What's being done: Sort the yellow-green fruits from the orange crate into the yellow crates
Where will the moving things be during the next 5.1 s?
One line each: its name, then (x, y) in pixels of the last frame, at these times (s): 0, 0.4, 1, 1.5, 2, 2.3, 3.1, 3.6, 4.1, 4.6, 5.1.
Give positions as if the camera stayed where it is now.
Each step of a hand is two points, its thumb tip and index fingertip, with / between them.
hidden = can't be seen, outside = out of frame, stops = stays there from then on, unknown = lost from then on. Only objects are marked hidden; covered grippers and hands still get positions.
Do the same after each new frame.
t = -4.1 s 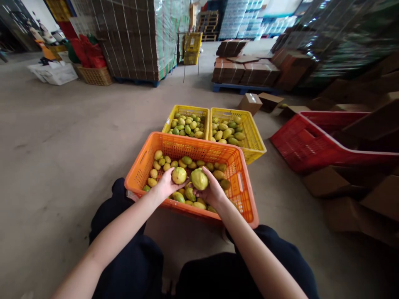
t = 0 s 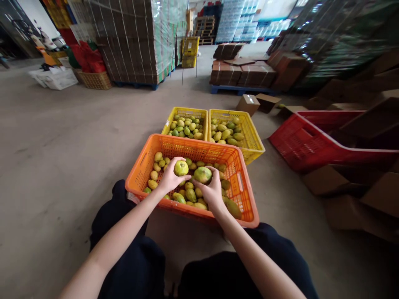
yellow-green ridged fruit: (181, 169) (182, 174) (178, 173) (179, 173) (180, 176) (182, 176) (186, 177) (188, 176) (190, 177) (196, 180) (196, 180)
light green oval fruit: (203, 174) (197, 178) (191, 180) (188, 180) (182, 188) (178, 187) (170, 179) (169, 175) (168, 170) stops
left hand: (191, 177)/(185, 162) (192, 171)/(186, 165) (188, 167)/(180, 164) (181, 162)/(179, 165) (181, 164)/(182, 166) (173, 162)/(180, 166) (166, 167)/(171, 168) (165, 163)/(174, 168) (163, 157)/(169, 157) (164, 158)/(171, 154) (166, 158)/(170, 159)
right hand: (193, 179)/(205, 169) (195, 175)/(201, 166) (188, 176)/(190, 168) (186, 173)/(187, 168) (178, 175)/(177, 171) (181, 174)/(179, 171) (183, 179)/(185, 173) (178, 184)/(191, 170) (184, 176)/(189, 168) (197, 169)/(192, 167) (198, 170)/(193, 167)

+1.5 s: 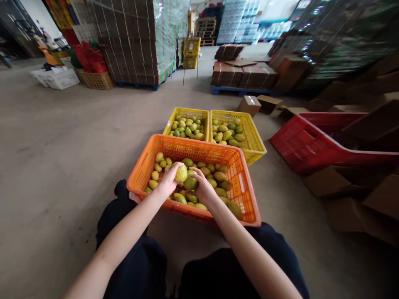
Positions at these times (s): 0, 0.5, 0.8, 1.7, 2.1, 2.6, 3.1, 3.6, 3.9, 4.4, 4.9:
yellow-green ridged fruit: (181, 174) (183, 176) (185, 177) (193, 178) (194, 177) (197, 178) (201, 181) (201, 180) (200, 180) (198, 175) (197, 175)
light green oval fruit: (190, 181) (184, 189) (180, 188) (172, 179) (171, 175) (170, 171) (171, 170) (170, 171) (169, 171) (174, 169) (174, 170)
left hand: (184, 163)/(181, 165) (183, 164)/(184, 167) (175, 162)/(182, 167) (168, 167)/(173, 168) (168, 163)/(177, 169) (166, 157)/(172, 158) (166, 158)/(173, 155) (168, 159)/(172, 159) (166, 158)/(171, 159) (168, 158)/(174, 159) (168, 162)/(174, 160)
right hand: (189, 173)/(189, 169) (180, 175)/(179, 171) (183, 174)/(181, 172) (185, 179)/(187, 173) (180, 184)/(193, 170) (186, 177)/(191, 169) (199, 170)/(194, 167) (200, 170)/(195, 167) (200, 170)/(195, 168) (201, 167)/(199, 164) (199, 165)/(196, 167)

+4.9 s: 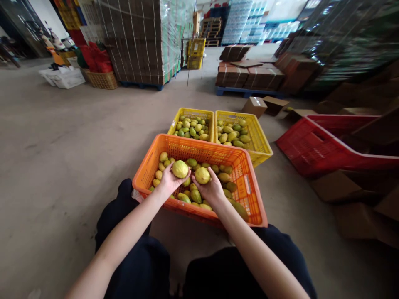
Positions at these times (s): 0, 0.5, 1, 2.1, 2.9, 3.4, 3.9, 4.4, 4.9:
yellow-green ridged fruit: (202, 175) (200, 176) (198, 176) hidden (197, 196) (197, 196) hidden hidden hidden
light green oval fruit: (180, 169) (179, 170) (177, 169) (161, 166) (156, 169) (167, 180) hidden hidden hidden
orange plastic crate: (198, 179) (198, 179) (198, 179) (198, 179) (198, 179) (200, 183) (205, 184) (206, 183) (204, 180)
left hand: (174, 162)/(180, 160) (173, 163)/(178, 161) (171, 163)/(176, 160) (159, 157)/(163, 154) (154, 160)/(158, 155) (169, 174)/(172, 174) unknown

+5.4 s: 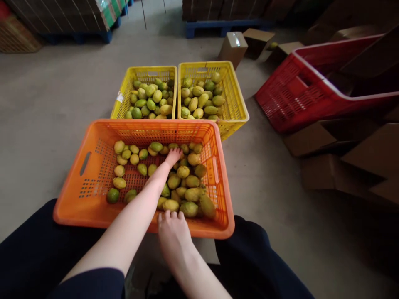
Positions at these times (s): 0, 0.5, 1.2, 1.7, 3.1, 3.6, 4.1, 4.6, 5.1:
large plump yellow fruit: (176, 155) (166, 155) (72, 189) (51, 191) (31, 196) (88, 193) (87, 207) (68, 228) (82, 217)
elongated green fruit: (142, 169) (142, 169) (142, 169) (142, 169) (133, 168) (130, 168) (119, 210) (118, 212) (119, 216)
left hand: (177, 156)/(181, 152) (167, 158)/(162, 153) (58, 171)/(79, 160) (32, 175)/(54, 166) (22, 183)/(35, 174) (77, 179)/(88, 175) (70, 184)/(77, 181) (57, 204)/(70, 208) (67, 193)/(77, 190)
right hand: (166, 220)/(165, 214) (162, 224)/(163, 216) (166, 218)/(170, 203) (168, 212)/(169, 202) (132, 166)/(137, 165) (123, 179)/(144, 166) (103, 244)/(123, 187) (100, 232)/(115, 197) (99, 233)/(113, 202)

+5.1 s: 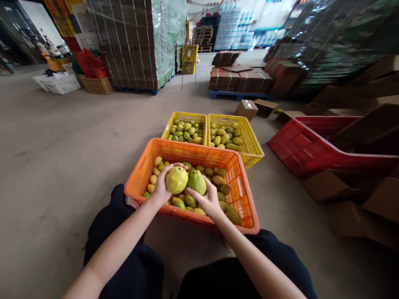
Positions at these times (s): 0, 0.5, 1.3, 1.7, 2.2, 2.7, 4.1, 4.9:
large plump yellow fruit: (176, 179) (176, 178) (175, 178) (177, 175) (174, 180) (175, 187) (179, 187) (204, 181)
elongated green fruit: (197, 183) (195, 184) (192, 185) (193, 182) (193, 186) (194, 193) (187, 175) (184, 179)
left hand: (172, 165)/(178, 164) (170, 166)/(179, 169) (168, 167)/(176, 170) (171, 163)/(178, 165) (168, 163)/(178, 167) (173, 172)/(184, 178) (173, 170)/(180, 177) (193, 192)/(192, 172)
right hand: (186, 189)/(190, 177) (197, 174)/(184, 181) (193, 176)/(184, 182) (188, 177)/(187, 183) (180, 194)/(191, 177) (186, 196)/(190, 183) (169, 200)/(179, 176) (195, 184)/(207, 169)

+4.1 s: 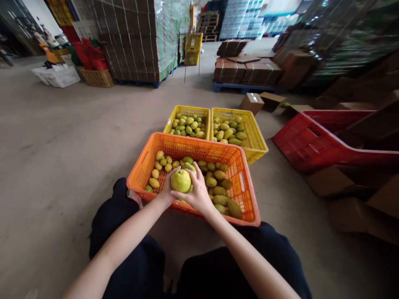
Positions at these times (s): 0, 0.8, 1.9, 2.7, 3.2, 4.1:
large plump yellow fruit: (181, 181) (207, 175) (207, 174) (208, 173) (203, 174) (203, 170)
elongated green fruit: (190, 169) (186, 173) (183, 169) (180, 167) stops
left hand: (175, 164)/(182, 171) (196, 186)/(195, 166) (185, 160)/(188, 164) (175, 159)/(187, 166) (176, 156)/(183, 160) (192, 173)/(180, 155)
right hand: (171, 193)/(181, 170) (198, 178)/(210, 163) (213, 164)/(199, 174) (215, 165)/(202, 171) (207, 168)/(197, 169) (197, 176)/(207, 164)

